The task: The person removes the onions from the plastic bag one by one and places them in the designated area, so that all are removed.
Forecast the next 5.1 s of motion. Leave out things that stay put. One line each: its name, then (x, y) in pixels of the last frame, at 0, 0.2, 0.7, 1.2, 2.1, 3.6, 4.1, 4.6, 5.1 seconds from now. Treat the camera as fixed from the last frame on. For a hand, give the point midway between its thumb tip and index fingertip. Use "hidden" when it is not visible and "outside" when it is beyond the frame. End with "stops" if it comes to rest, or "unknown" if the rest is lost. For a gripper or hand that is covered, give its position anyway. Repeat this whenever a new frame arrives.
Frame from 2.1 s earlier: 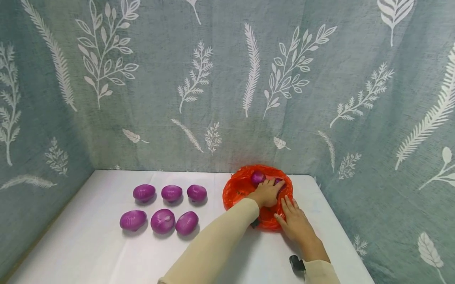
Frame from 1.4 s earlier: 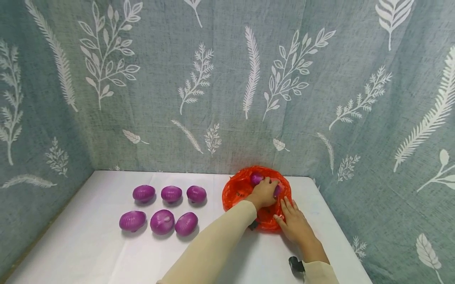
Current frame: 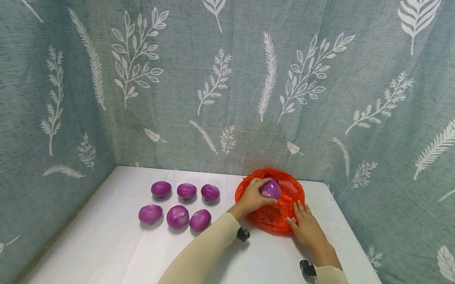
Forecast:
large pale purple onion: (271, 190) (268, 190) (265, 193) (257, 194) (238, 198) (195, 203) (182, 208) (173, 218) (179, 231)
left hand: (269, 189) (267, 188) (260, 191) (253, 190) (234, 194) (191, 200) (179, 204) (170, 213) (176, 226)

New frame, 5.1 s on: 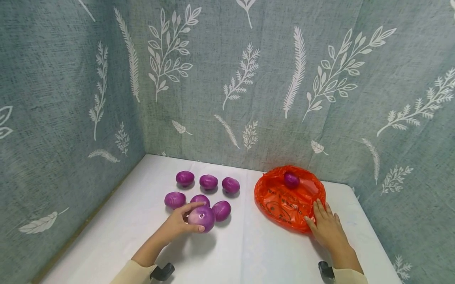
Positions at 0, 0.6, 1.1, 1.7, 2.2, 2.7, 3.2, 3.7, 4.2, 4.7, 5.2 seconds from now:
large pale purple onion: (201, 219) (206, 230) (211, 236) (216, 240) (219, 241) (219, 241) (219, 242) (219, 242) (227, 244) (231, 254) (231, 254)
left hand: (199, 213) (202, 225) (206, 231) (210, 235) (212, 236) (212, 235) (212, 234) (211, 233) (211, 235) (211, 234) (218, 215)

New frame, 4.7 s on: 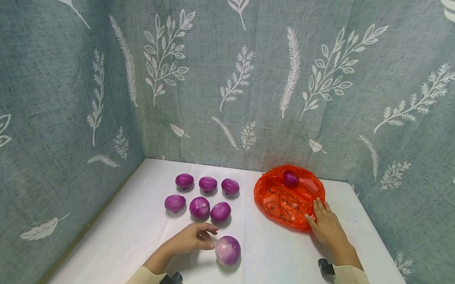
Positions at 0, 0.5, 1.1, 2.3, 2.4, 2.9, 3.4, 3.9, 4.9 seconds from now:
left hand: (211, 236) (217, 216) (245, 195) (275, 182) (276, 181) (281, 181) (281, 180) (282, 178) (290, 181)

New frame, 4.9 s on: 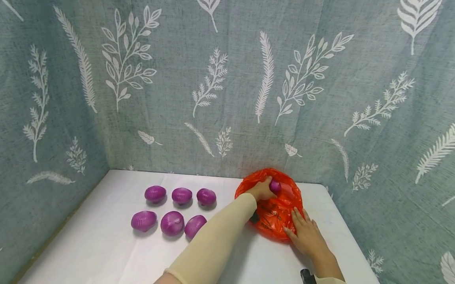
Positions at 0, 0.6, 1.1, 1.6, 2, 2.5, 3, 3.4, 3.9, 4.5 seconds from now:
deep purple onion: (274, 186) (276, 189) (276, 193) (275, 193) (272, 195) (266, 197) (255, 199) (247, 203) (237, 207) (226, 211)
left hand: (267, 186) (271, 187) (272, 192) (272, 192) (269, 194) (263, 195) (252, 196) (245, 200) (234, 205) (223, 208)

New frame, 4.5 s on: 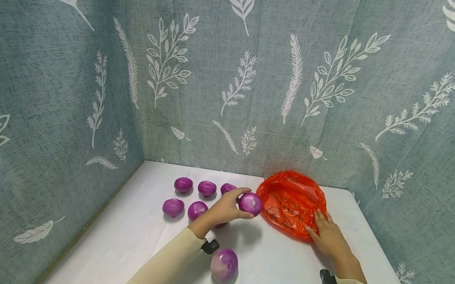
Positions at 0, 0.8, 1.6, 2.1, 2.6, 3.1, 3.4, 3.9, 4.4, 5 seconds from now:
deep purple onion: (250, 204) (238, 206) (223, 215) (215, 220) (207, 224) (200, 229) (195, 234) (189, 239) (188, 239) (186, 242)
left hand: (246, 202) (234, 204) (221, 213) (212, 217) (204, 222) (197, 226) (193, 231) (187, 236) (184, 236) (183, 239)

